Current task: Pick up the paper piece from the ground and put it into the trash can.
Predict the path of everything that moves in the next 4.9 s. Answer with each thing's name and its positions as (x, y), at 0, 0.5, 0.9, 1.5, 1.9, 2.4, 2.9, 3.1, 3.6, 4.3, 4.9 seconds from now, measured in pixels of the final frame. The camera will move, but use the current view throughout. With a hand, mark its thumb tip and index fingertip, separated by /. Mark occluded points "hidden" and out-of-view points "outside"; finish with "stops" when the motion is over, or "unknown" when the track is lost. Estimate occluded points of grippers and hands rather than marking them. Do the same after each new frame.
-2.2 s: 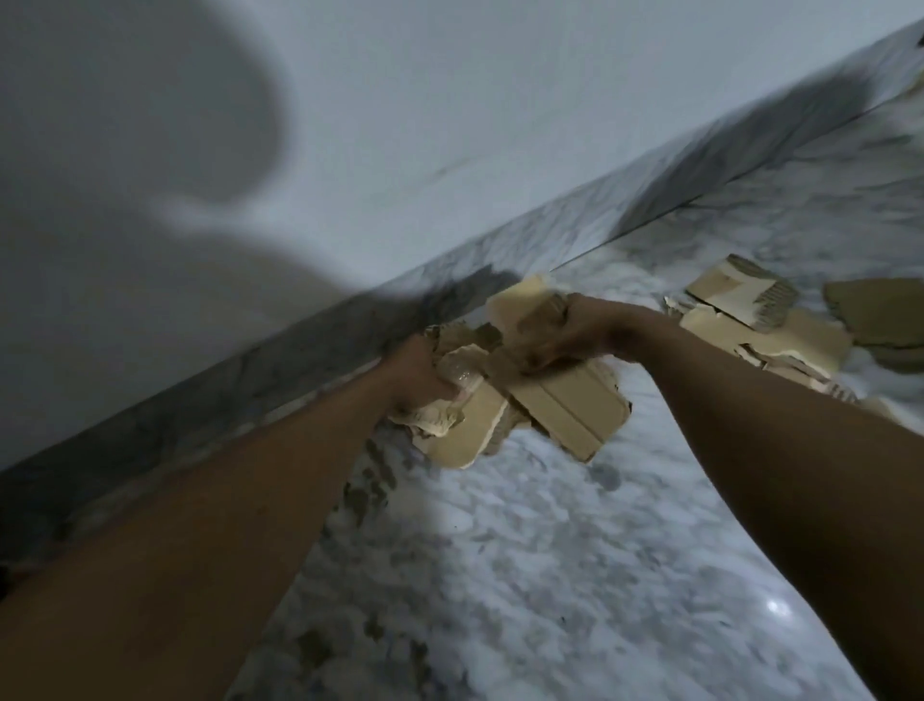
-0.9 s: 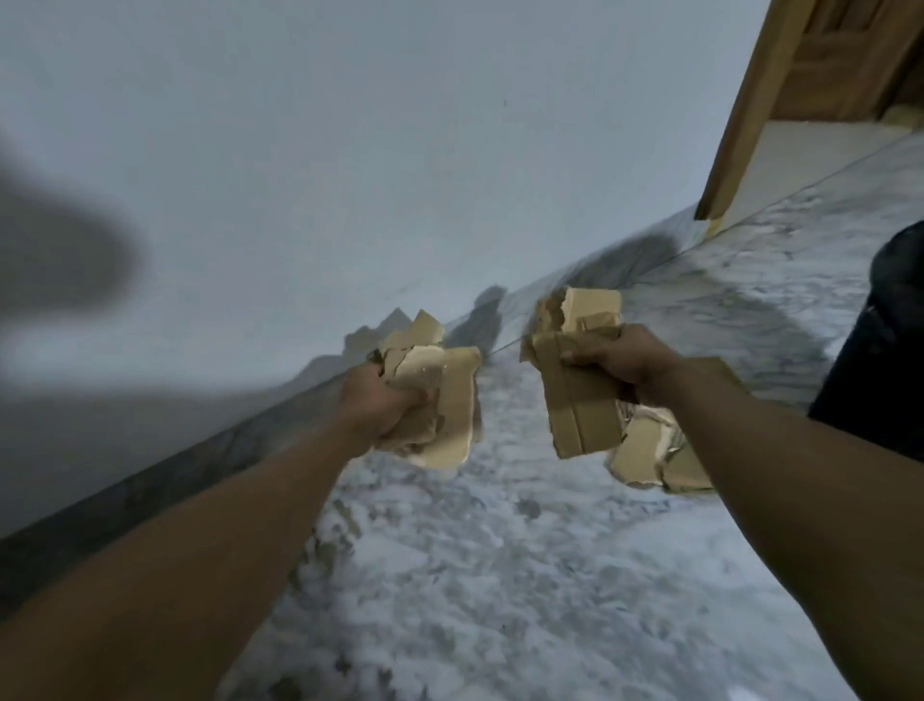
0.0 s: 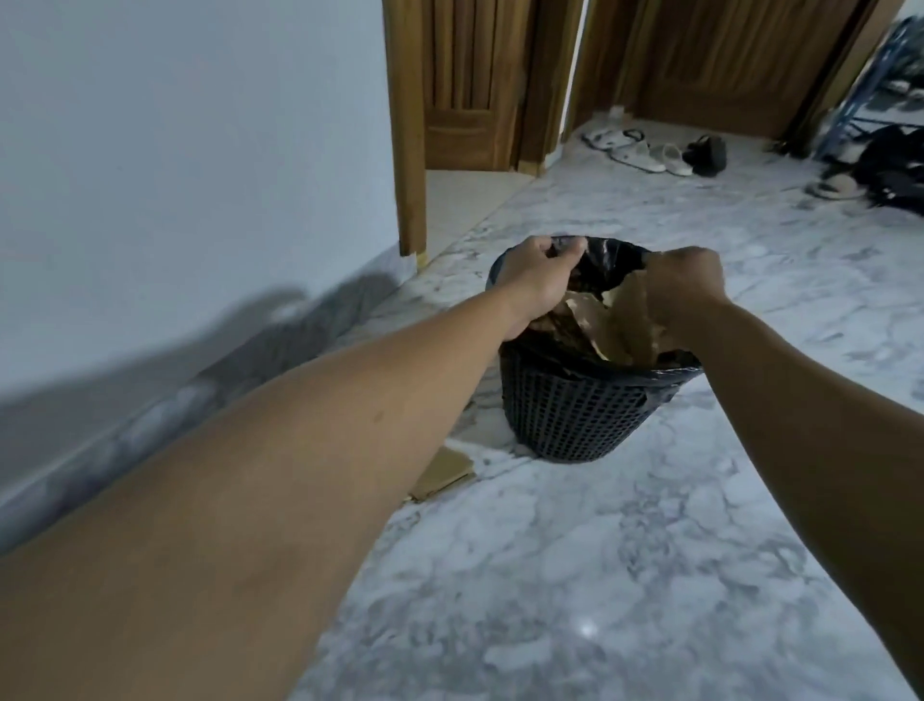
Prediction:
bunch of light tan cardboard scraps: (372, 469) (372, 469) (372, 469) (372, 469) (394, 469) (397, 476) (396, 485) (357, 472) (339, 457) (346, 404) (361, 399)
bunch of brown cardboard scraps: (430, 463) (430, 463) (430, 463) (430, 463) (440, 470) (443, 469) (443, 465) (431, 446) (379, 439) (401, 467) (378, 477)
left hand: (580, 238)/(548, 243) (205, 424)/(186, 429) (189, 517)/(173, 515) (260, 498)/(255, 501) (395, 474)/(391, 464) (403, 481)/(375, 475) (403, 493)/(382, 490) (360, 487)/(346, 484) (346, 457)/(325, 465) (355, 422)/(334, 423) (376, 402)/(356, 409)
right hand: (651, 266)/(646, 276) (323, 325)/(335, 325) (307, 445)/(320, 435) (418, 412)/(432, 412) (456, 482)/(465, 428) (452, 492)/(460, 474) (445, 485)/(461, 471) (429, 455)/(446, 443) (377, 448)/(398, 411) (423, 488)/(414, 478) (410, 491)/(414, 461)

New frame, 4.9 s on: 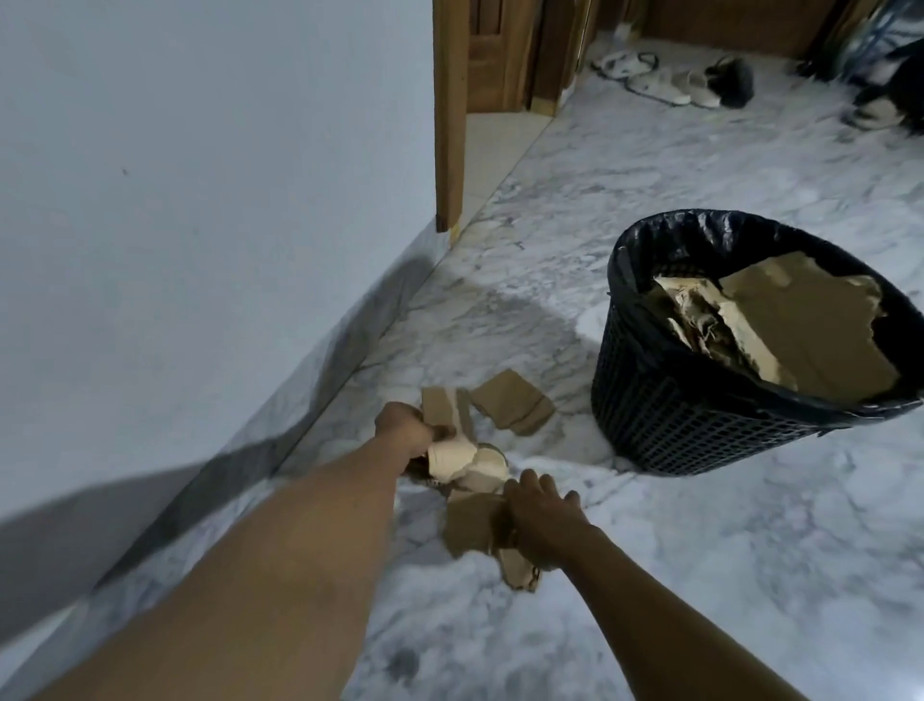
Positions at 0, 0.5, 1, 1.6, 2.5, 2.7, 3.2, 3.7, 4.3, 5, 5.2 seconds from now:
bunch of light tan cardboard scraps: (449, 432) (450, 356) (517, 396) (428, 413) (731, 114) (823, 209) (767, 263) (724, 316) (723, 344) (715, 313) (715, 313)
bunch of brown cardboard scraps: (485, 526) (448, 505) (505, 514) (504, 464) (790, 173) (854, 244) (818, 299) (773, 350) (755, 358) (794, 335) (794, 335)
flat square brown cardboard scrap: (511, 402) (511, 402) (541, 417) (460, 425) hidden hidden hidden hidden hidden hidden hidden
black mesh trash can with liner: (751, 347) (751, 347) (751, 347) (751, 347) (751, 347) (751, 347) (751, 347) (751, 347) (751, 347) (747, 368) (759, 366)
left hand: (460, 428)/(433, 436) (457, 354)/(434, 364) (514, 384)/(497, 395) (434, 409)/(410, 415) (780, 114)/(704, 129) (861, 199)/(802, 216) (764, 227)/(726, 253) (746, 238)/(690, 271) (770, 326)/(765, 324) (667, 303)/(640, 298) (671, 298)/(645, 262)
right hand: (518, 533)/(510, 493) (461, 503)/(471, 460) (510, 513)/(522, 503) (513, 466)/(530, 451) (849, 193)/(875, 171) outside outside (869, 309)/(886, 281) (837, 325)/(855, 309) (819, 399)/(872, 381) (918, 374)/outside

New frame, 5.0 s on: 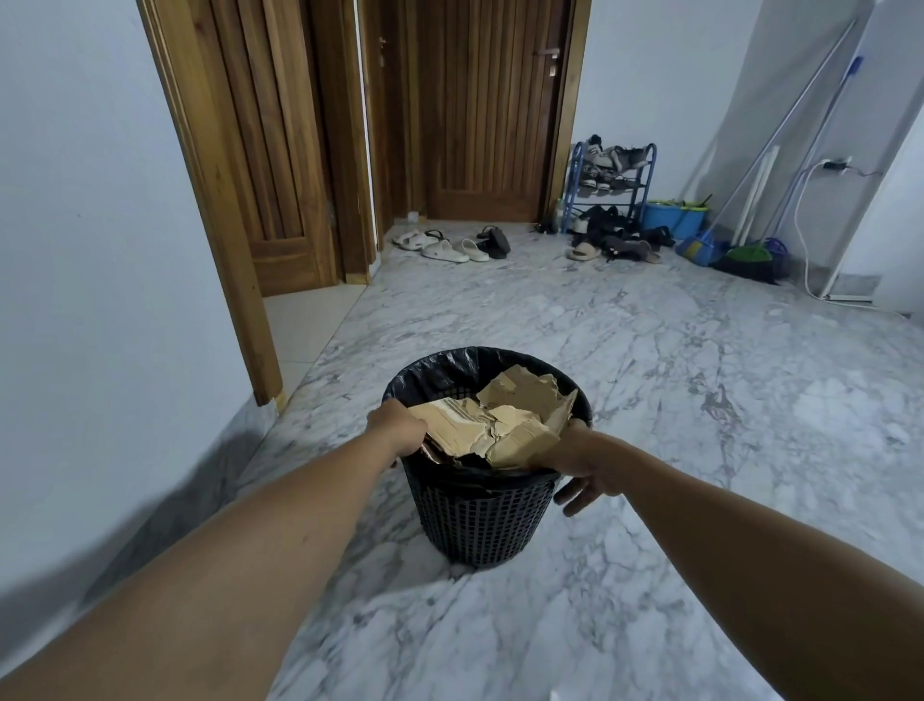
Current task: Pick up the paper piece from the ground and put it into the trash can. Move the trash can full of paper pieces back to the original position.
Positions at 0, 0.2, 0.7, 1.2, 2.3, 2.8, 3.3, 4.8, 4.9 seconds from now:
black mesh trash can with liner: (485, 458) (493, 454) (496, 439) (492, 375) outside outside outside (810, 95) (808, 116)
left hand: (422, 427)/(407, 426) (423, 422)/(406, 399) (437, 431)/(431, 401) (421, 417)/(408, 371) outside outside outside (787, 89)/(781, 93) (785, 111)/(779, 114)
right hand: (525, 468)/(561, 443) (570, 433)/(597, 392) (549, 442)/(557, 411) (570, 423)/(580, 380) outside outside outside (824, 90)/(850, 88) (816, 106)/(844, 110)

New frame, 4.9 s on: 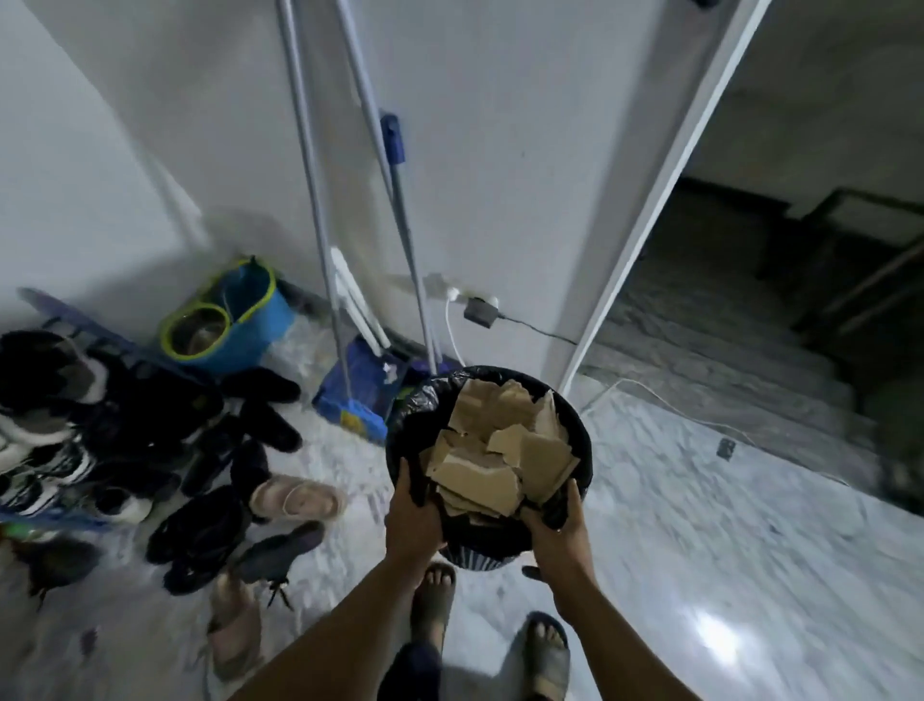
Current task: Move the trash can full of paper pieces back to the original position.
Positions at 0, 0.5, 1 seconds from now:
left hand: (437, 487)/(406, 449) (452, 475)/(432, 442) (468, 529)/(433, 471)
right hand: (522, 509)/(571, 471) (500, 501)/(545, 482) (490, 537)/(547, 522)

